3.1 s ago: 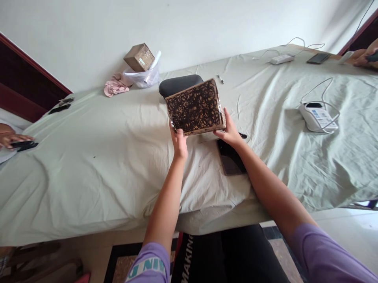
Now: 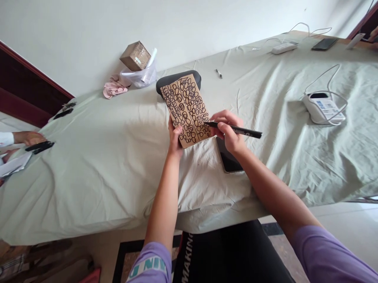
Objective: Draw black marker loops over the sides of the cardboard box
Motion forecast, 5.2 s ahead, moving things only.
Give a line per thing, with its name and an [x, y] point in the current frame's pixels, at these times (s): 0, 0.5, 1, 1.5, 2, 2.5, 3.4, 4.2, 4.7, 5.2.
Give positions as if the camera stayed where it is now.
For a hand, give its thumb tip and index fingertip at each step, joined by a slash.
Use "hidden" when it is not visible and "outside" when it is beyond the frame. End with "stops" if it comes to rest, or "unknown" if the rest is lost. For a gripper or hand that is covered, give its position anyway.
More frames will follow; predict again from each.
black marker pen: [234, 130] [233, 138] [234, 137] [240, 132] [235, 110] [237, 133] [230, 131] [232, 112] [236, 111] [237, 111]
black marker cap: [219, 126] [219, 126] [219, 126] [219, 126] [219, 126] [219, 126] [218, 126] [230, 101] [238, 102] [237, 101]
right hand: [217, 121]/[211, 123] [210, 137]/[214, 137] [214, 136]/[216, 137] [210, 127]/[216, 130] [231, 111]/[229, 103] [230, 134]/[226, 128] [220, 130]/[222, 126] [228, 105]/[225, 113] [236, 107]/[228, 110] [236, 106]/[229, 110]

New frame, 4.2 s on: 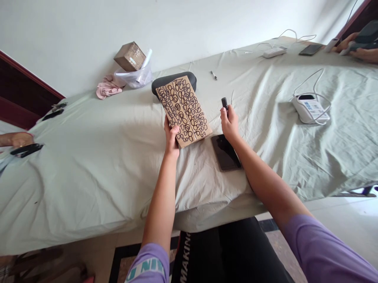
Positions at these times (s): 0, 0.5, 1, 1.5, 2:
black marker pen: [226, 112] [230, 112] [231, 112] [225, 118] [229, 122]
black marker cap: [224, 102] [232, 102] [231, 102] [224, 106] [230, 114]
right hand: [223, 106]/[219, 113] [230, 107]/[223, 111] [230, 106]/[224, 110] [223, 108]/[218, 114] [234, 100]/[226, 116]

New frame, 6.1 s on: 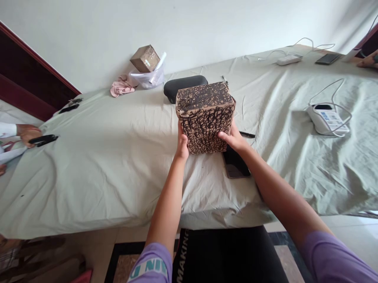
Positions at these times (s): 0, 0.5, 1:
right hand: [217, 134]/[215, 112] [219, 128]/[209, 118] [222, 118]/[214, 111]

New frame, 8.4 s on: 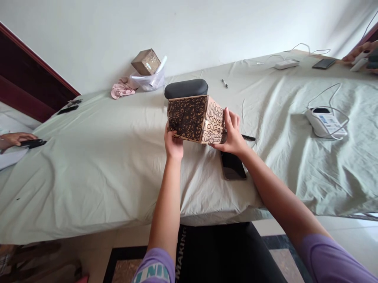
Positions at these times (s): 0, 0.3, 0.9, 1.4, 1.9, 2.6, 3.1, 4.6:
black marker pen: [245, 138] [245, 138] [245, 138] [232, 133] [232, 132] [251, 114] [252, 162] [247, 116]
left hand: [175, 128]/[174, 120] [178, 133]/[161, 113] [196, 137]/[182, 114] [192, 135]/[186, 116] [189, 135]/[185, 114] stops
right hand: [207, 148]/[222, 106] [202, 145]/[222, 107] [218, 127]/[218, 111] [234, 135]/[231, 134] [226, 132]/[229, 135] [243, 116]/[249, 110] [229, 151]/[227, 151] [245, 118]/[242, 117]

